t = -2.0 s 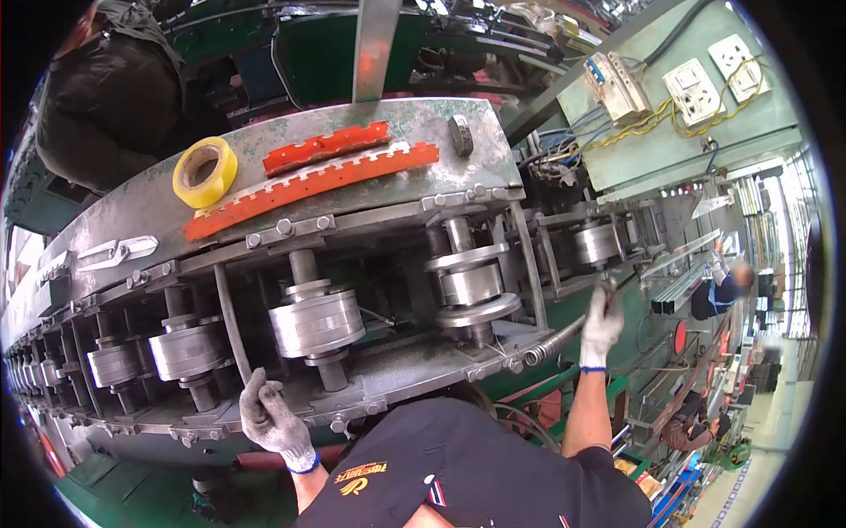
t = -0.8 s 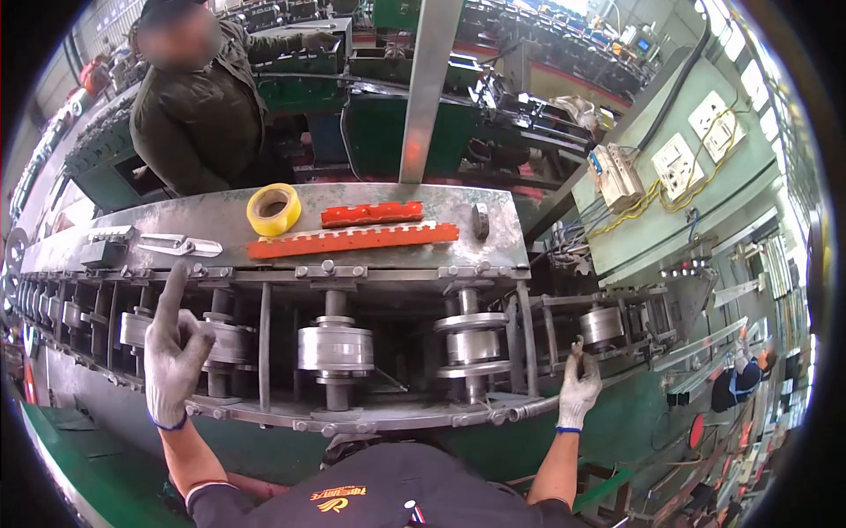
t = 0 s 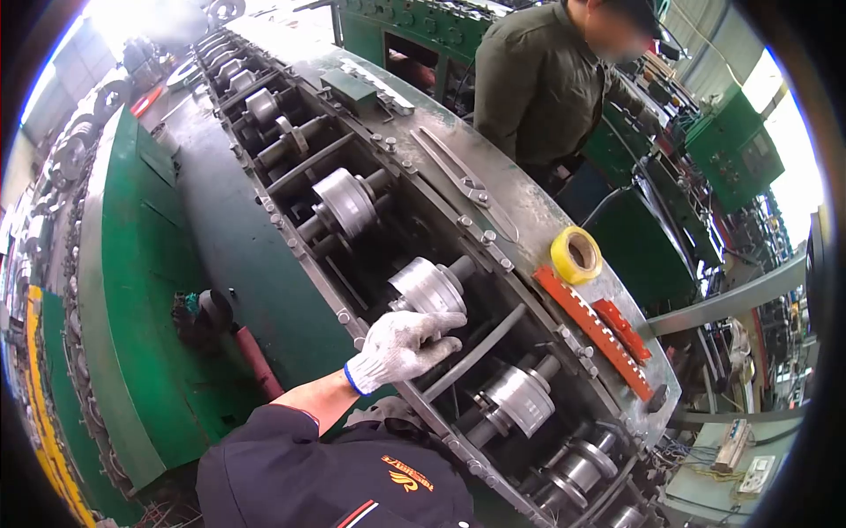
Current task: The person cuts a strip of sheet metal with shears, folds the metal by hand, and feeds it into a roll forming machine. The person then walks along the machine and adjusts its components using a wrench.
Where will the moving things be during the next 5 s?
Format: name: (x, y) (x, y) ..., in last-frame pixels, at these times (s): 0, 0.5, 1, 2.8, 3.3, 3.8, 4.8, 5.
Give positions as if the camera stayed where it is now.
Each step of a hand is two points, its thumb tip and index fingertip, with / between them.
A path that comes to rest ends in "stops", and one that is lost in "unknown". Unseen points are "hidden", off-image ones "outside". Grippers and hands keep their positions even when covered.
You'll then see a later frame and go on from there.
left hand: (455, 347)/(461, 321) (441, 338)/(456, 316) (440, 338)/(455, 318) unknown

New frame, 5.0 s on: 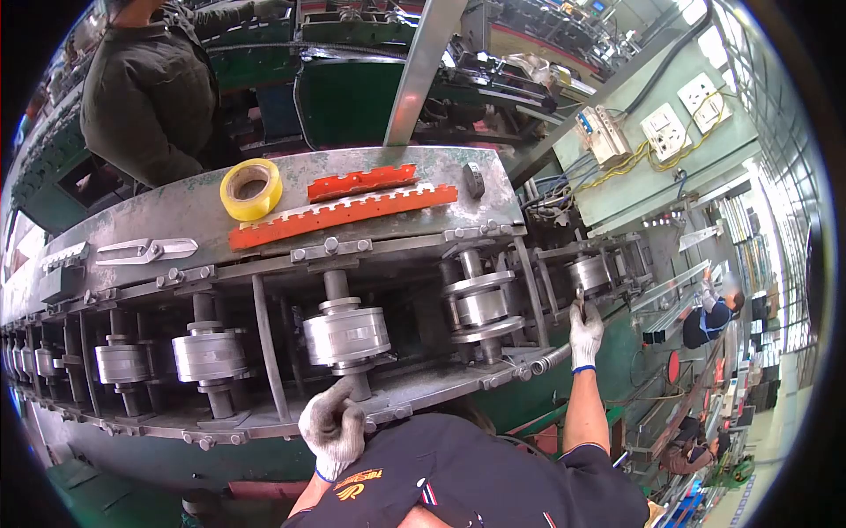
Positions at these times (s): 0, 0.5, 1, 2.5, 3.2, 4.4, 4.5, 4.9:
steel open-ended wrench: (582, 304) (584, 307) (586, 306) (642, 377) (647, 307) (648, 281) stops
left hand: (352, 411)/(346, 387) (357, 412)/(339, 384) (337, 392)/(328, 367) (659, 318)/(657, 307) (638, 290)/(636, 280) (648, 286)/(649, 270) (663, 276)/(669, 256) (709, 222)/(720, 212)
right hand: (575, 305)/(578, 305) (577, 305)/(578, 306) (581, 306)/(583, 297) (646, 377)/(640, 376) (646, 306)/(642, 306) (648, 287)/(646, 274) (648, 287)/(646, 272) (646, 291)/(646, 279)

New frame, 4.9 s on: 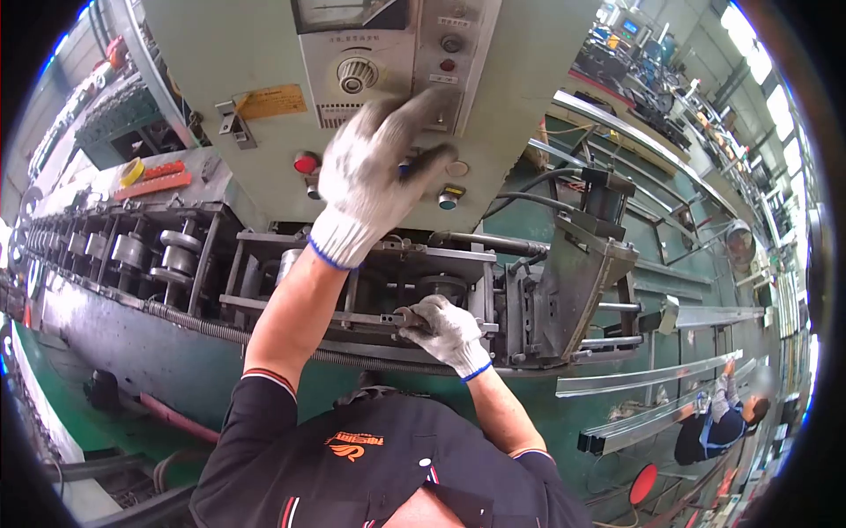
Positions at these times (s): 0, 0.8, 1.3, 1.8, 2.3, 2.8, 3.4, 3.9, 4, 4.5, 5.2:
steel open-ended wrench: (412, 318) (406, 306) (159, 323) (154, 279) (136, 198) (157, 302) (366, 481) (498, 483) (530, 465) (630, 345) (594, 242)
left hand: (443, 153)/(439, 99) (265, 406)/(256, 388) (164, 399)/(154, 382) (115, 328)/(112, 320) (133, 277)/(129, 270) (131, 277)/(130, 273) (265, 356)/(277, 349) (513, 387)/(522, 380) (542, 363)/(550, 355) (626, 299)/(638, 266) (634, 246)/(621, 236)
right hand: (404, 335)/(414, 314) (391, 312)/(394, 303) (158, 331)/(155, 322) (152, 285)/(157, 275) (140, 215)/(148, 205) (152, 308)/(158, 297) (356, 486)/(370, 477) (492, 487)/(499, 478) (525, 471)/(531, 462) (627, 346)/(622, 342) (593, 249)/(587, 246)

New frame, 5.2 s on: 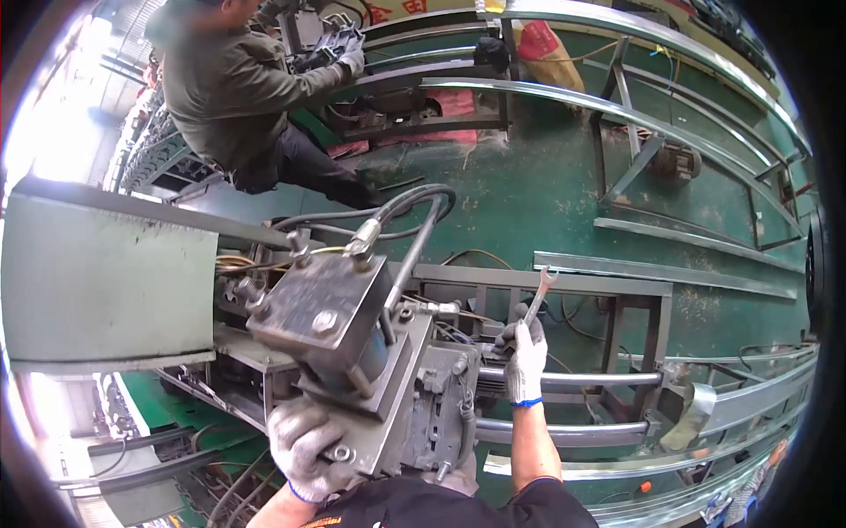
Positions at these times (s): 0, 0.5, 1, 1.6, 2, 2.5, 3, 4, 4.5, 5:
steel open-ended wrench: (535, 305) (525, 272) (515, 276) (506, 287) (520, 215) (491, 212) (495, 226) (488, 267) (489, 272) (495, 271)
right hand: (521, 323)/(520, 310) (514, 289)/(511, 282) (505, 292)/(502, 285) (499, 297)/(495, 293) (516, 227)/(506, 228) (496, 227)/(487, 228) (496, 234)/(487, 237) (486, 280)/(477, 283) (486, 285)/(479, 285) (491, 285)/(486, 286)

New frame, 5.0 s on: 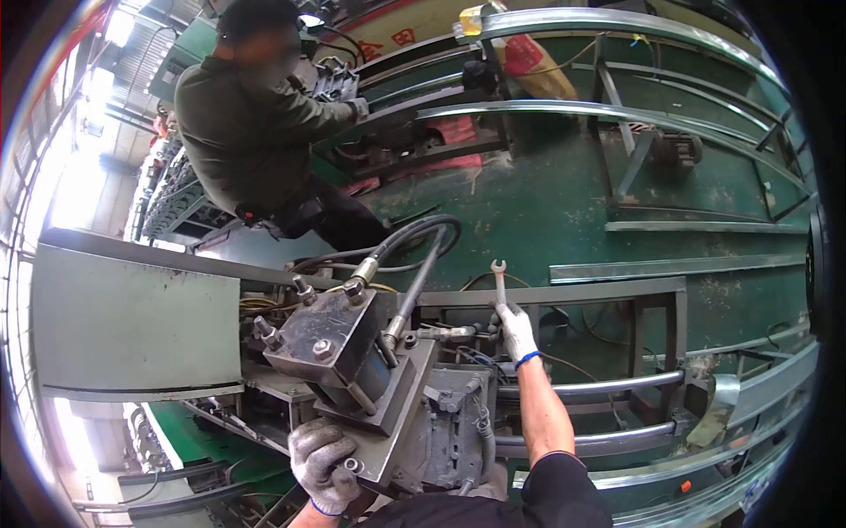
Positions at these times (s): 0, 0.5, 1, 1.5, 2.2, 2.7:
steel open-ended wrench: (501, 290) (550, 327) (522, 487) (226, 491) (164, 436) (146, 433)
left hand: (353, 472)/(348, 447) (349, 475)/(343, 453) (340, 494)/(310, 474) (225, 497)/(228, 491) (167, 439)/(163, 433) (142, 432)/(144, 430)
right hand: (499, 304)/(494, 306) (547, 340)/(539, 334) (492, 497)/(489, 470) (236, 499)/(225, 488) (173, 432)/(176, 428) (147, 412)/(150, 411)

